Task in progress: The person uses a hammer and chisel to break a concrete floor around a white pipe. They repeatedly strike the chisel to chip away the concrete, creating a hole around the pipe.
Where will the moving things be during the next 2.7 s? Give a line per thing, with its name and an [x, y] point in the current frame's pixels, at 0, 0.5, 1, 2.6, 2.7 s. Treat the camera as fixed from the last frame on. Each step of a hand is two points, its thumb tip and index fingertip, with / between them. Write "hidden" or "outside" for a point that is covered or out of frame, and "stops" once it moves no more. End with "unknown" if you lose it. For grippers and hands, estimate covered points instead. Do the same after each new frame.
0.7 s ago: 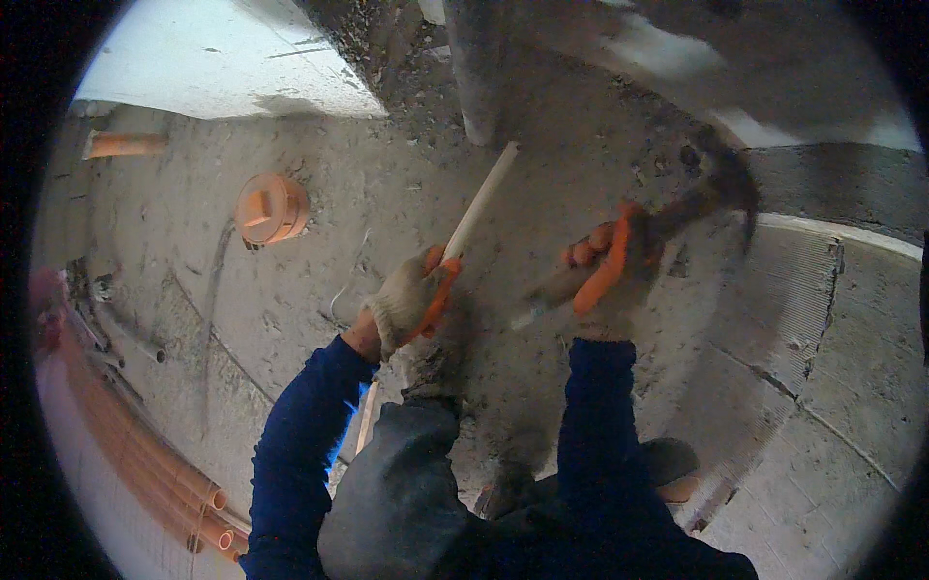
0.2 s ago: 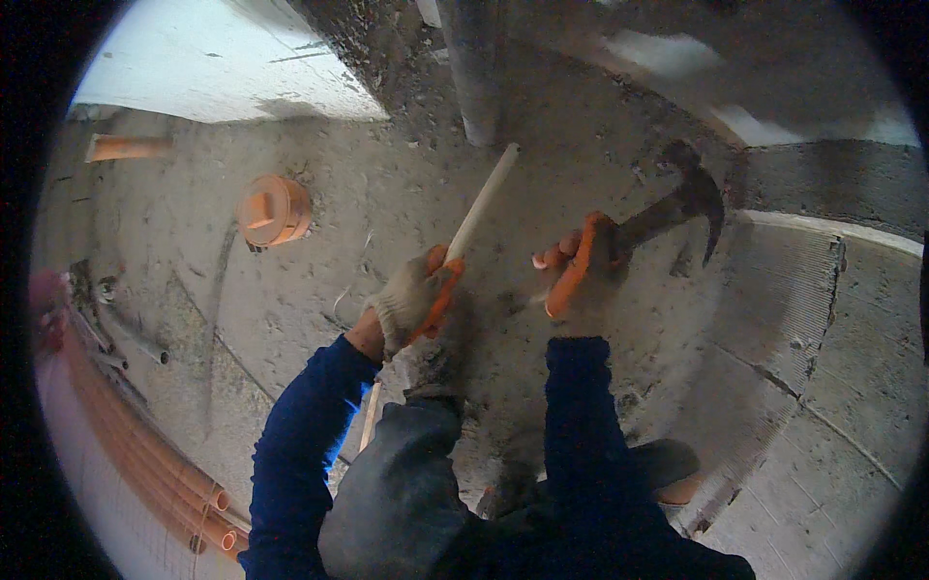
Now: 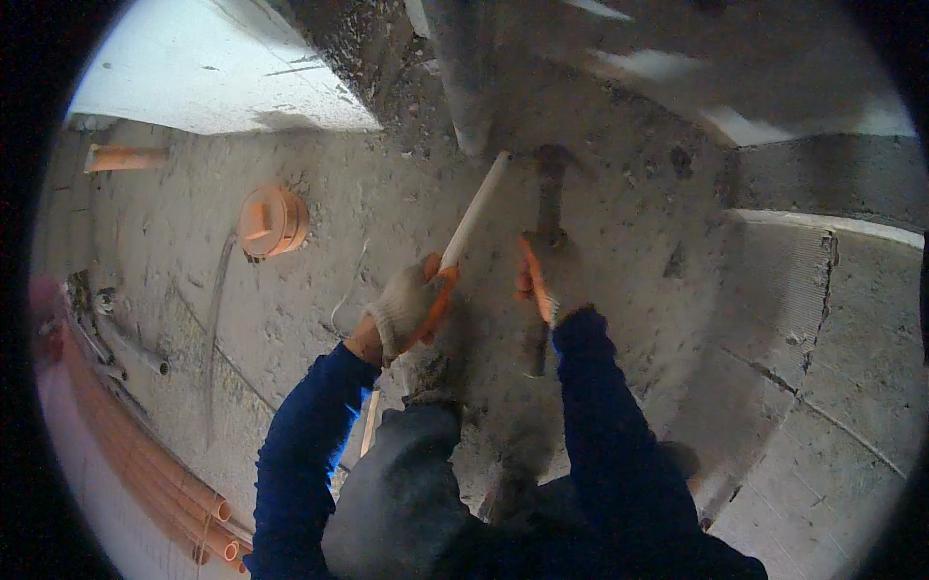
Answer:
claw hammer with wooden handle: [547, 239] [545, 259] [547, 292] [553, 234] [557, 235]
left hand: [457, 269]/[460, 278] [433, 274]/[432, 270] [448, 278]/[439, 261] [470, 271]/[464, 279] [472, 273]/[465, 279]
right hand: [535, 234]/[527, 242] [522, 262]/[526, 270] [532, 297]/[535, 306] [577, 222]/[556, 216] [564, 221]/[545, 223]

